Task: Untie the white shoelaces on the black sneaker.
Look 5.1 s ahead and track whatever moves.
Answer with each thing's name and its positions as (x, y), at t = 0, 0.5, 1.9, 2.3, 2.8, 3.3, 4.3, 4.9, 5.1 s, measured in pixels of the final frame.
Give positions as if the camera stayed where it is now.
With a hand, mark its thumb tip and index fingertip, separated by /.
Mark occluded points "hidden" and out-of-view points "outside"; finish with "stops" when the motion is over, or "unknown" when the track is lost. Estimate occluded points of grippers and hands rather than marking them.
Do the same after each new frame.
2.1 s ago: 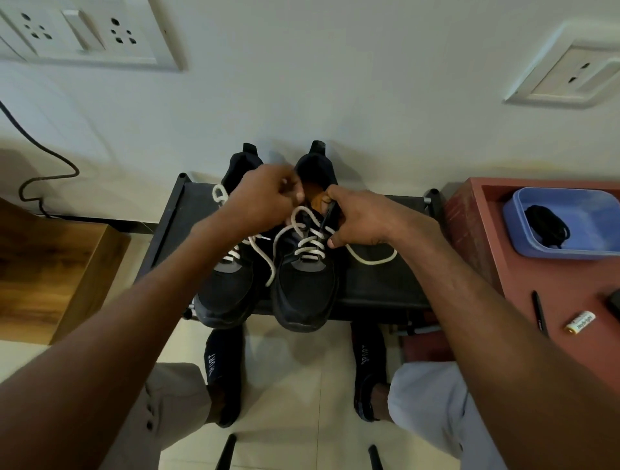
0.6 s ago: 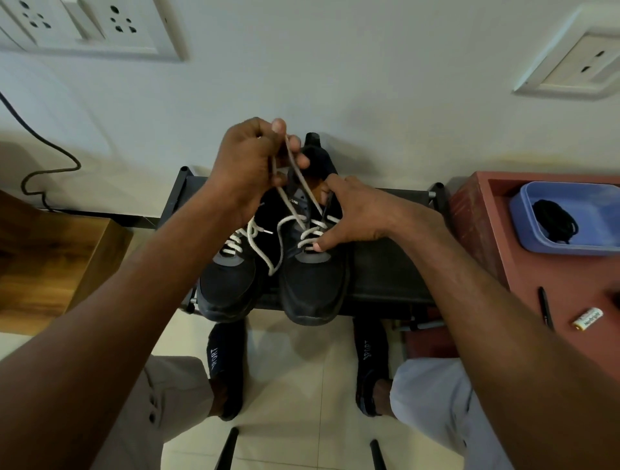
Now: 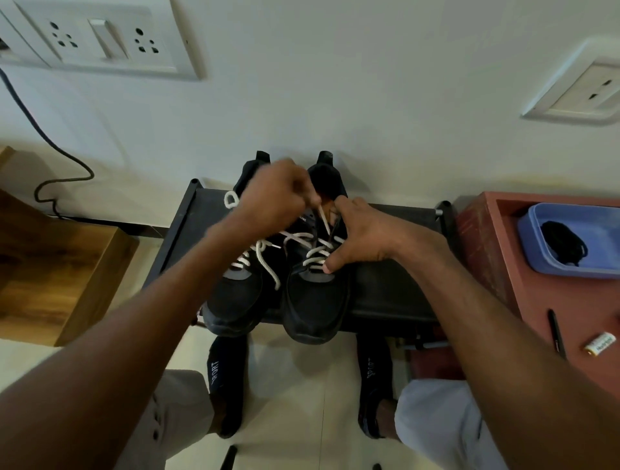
white shoelace: (312, 246) (318, 253) (322, 253) (323, 248) (324, 243) (328, 240) (334, 241) (331, 244) (328, 250)
left hand: (310, 192)/(307, 195) (334, 234)/(326, 221) (325, 273)/(307, 218) (324, 272)/(304, 213) (323, 272)/(303, 209) stops
right hand: (327, 271)/(331, 224) (329, 271)/(332, 219) (323, 238)/(320, 239) (329, 216)/(329, 217) (335, 212)/(322, 209) (326, 209)/(321, 191) (363, 157)/(355, 156) (347, 186)/(344, 188) (315, 226)/(312, 215)

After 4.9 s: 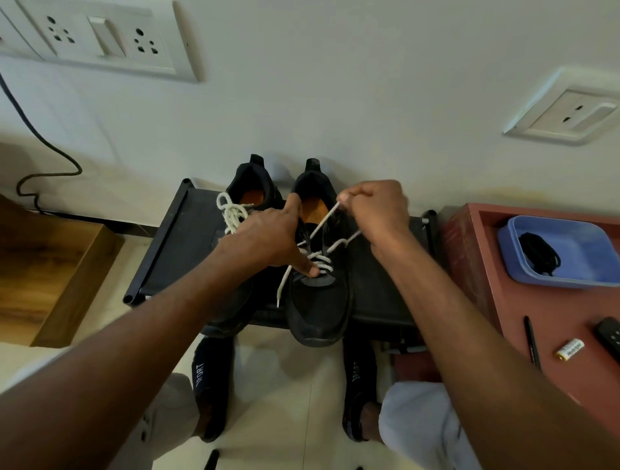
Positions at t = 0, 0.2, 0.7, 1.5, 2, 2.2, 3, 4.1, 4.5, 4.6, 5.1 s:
white shoelace: (323, 248) (319, 254) (317, 258) (320, 256) (311, 266) (307, 261) (316, 263) (314, 265) (304, 255) (305, 256) (313, 265)
left hand: (315, 273)/(299, 213) (317, 274)/(299, 213) (314, 271)/(300, 218) (324, 260)/(310, 244) (313, 247)/(307, 248) (311, 239)/(301, 245) (304, 238)/(303, 244) (313, 243)/(312, 236) (303, 203)/(306, 212) (301, 202)/(303, 212) (312, 245)/(310, 240)
right hand: (340, 192)/(337, 195) (308, 230)/(305, 220) (305, 224)/(306, 224) (353, 226)/(345, 209) (312, 291)/(313, 225) (314, 288)/(316, 225) (303, 298)/(316, 214) (307, 304)/(315, 210) (316, 306)/(318, 213) stops

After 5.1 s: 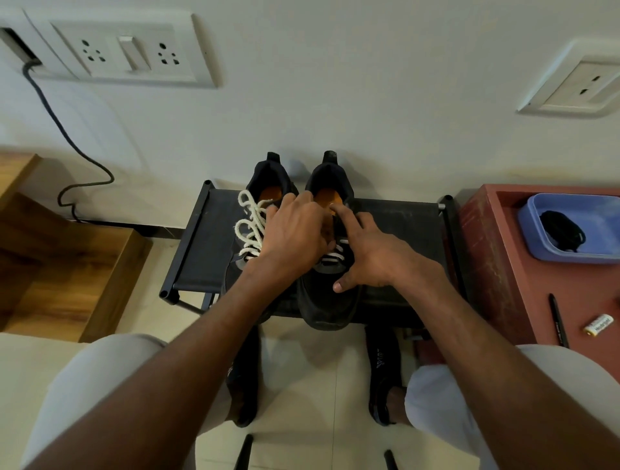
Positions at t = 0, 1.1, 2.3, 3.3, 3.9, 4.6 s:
white shoelace: (333, 253) (335, 251) (332, 251) (320, 250) (327, 252) (327, 238)
left hand: (331, 233)/(329, 229) (329, 237)/(329, 229) (319, 231)/(338, 233) (325, 270)/(328, 205) (326, 271)/(313, 204) (327, 270)/(313, 196)
right hand: (337, 292)/(333, 202) (335, 291)/(333, 203) (336, 290)/(334, 205) (321, 240)/(321, 236) (333, 228)/(332, 229) (342, 206)/(342, 189)

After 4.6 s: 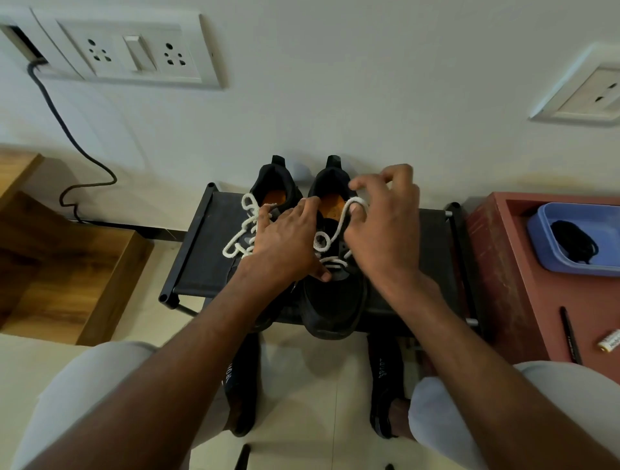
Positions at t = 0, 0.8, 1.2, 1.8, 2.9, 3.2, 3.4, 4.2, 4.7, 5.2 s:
white shoelace: (331, 244) (338, 246) (348, 252) (339, 262) (338, 261) (343, 261) (343, 264) (342, 263) (338, 262) (315, 255)
left hand: (330, 277)/(317, 202) (330, 277)/(316, 203) (330, 276)/(313, 205) (341, 257)/(335, 244) (332, 246)/(328, 254) (345, 249)/(337, 247) (344, 255)/(338, 254) (338, 246)/(336, 249) (344, 250)/(338, 245) (316, 188)/(312, 196)
right hand: (348, 212)/(347, 195) (348, 224)/(346, 199) (396, 175)/(383, 178) (342, 268)/(330, 204) (338, 295)/(342, 222) (337, 295)/(340, 222) stops

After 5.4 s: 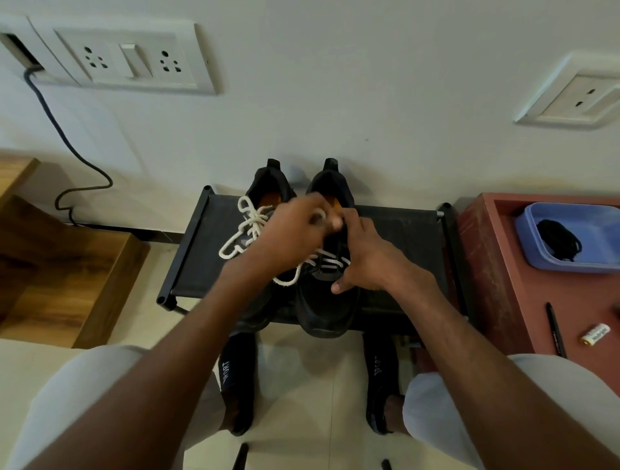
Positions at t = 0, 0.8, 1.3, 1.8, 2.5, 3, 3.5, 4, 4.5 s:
white shoelace: (313, 258) (314, 259) (330, 263) (294, 269) (323, 263) (323, 261) (322, 266) (326, 259) (325, 264)
left hand: (334, 228)/(329, 229) (325, 213)/(323, 222) (335, 234)/(327, 250) (296, 237)/(279, 242) (329, 291)/(320, 208) (330, 291)/(314, 207) (332, 289)/(313, 209) stops
right hand: (329, 294)/(331, 220) (331, 293)/(337, 219) (331, 292)/(338, 219) (320, 263)/(326, 238) (327, 252)/(328, 252) (323, 254)/(326, 250) (320, 251)/(321, 246) (325, 256)/(324, 245) (333, 257)/(327, 235)

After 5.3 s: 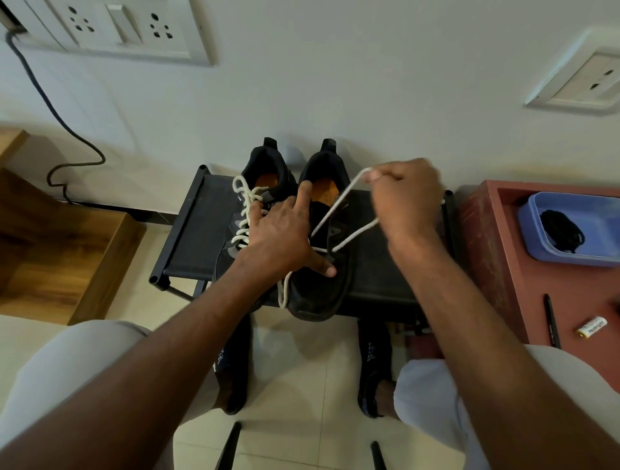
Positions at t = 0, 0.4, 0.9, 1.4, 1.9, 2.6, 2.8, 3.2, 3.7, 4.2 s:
white shoelace: (327, 237) (310, 244) (322, 237) (316, 243) (321, 239) (319, 244) (316, 245) (306, 249) stops
left hand: (335, 272)/(310, 186) (323, 269)/(309, 184) (325, 268)/(308, 187) (324, 266)/(308, 187) (321, 265)/(316, 212) (309, 242)/(317, 217) (286, 222)/(301, 197) (312, 237)/(306, 241) (308, 241)/(305, 242) (282, 221)/(242, 179)
right hand: (375, 178)/(362, 178) (312, 240)/(312, 230) (347, 176)/(337, 187) (323, 209)/(321, 217) (342, 197)/(329, 204) (342, 204)/(336, 206) (332, 210)/(334, 212) (324, 239)/(325, 231) (344, 220)/(345, 225) (328, 229)/(368, 200)

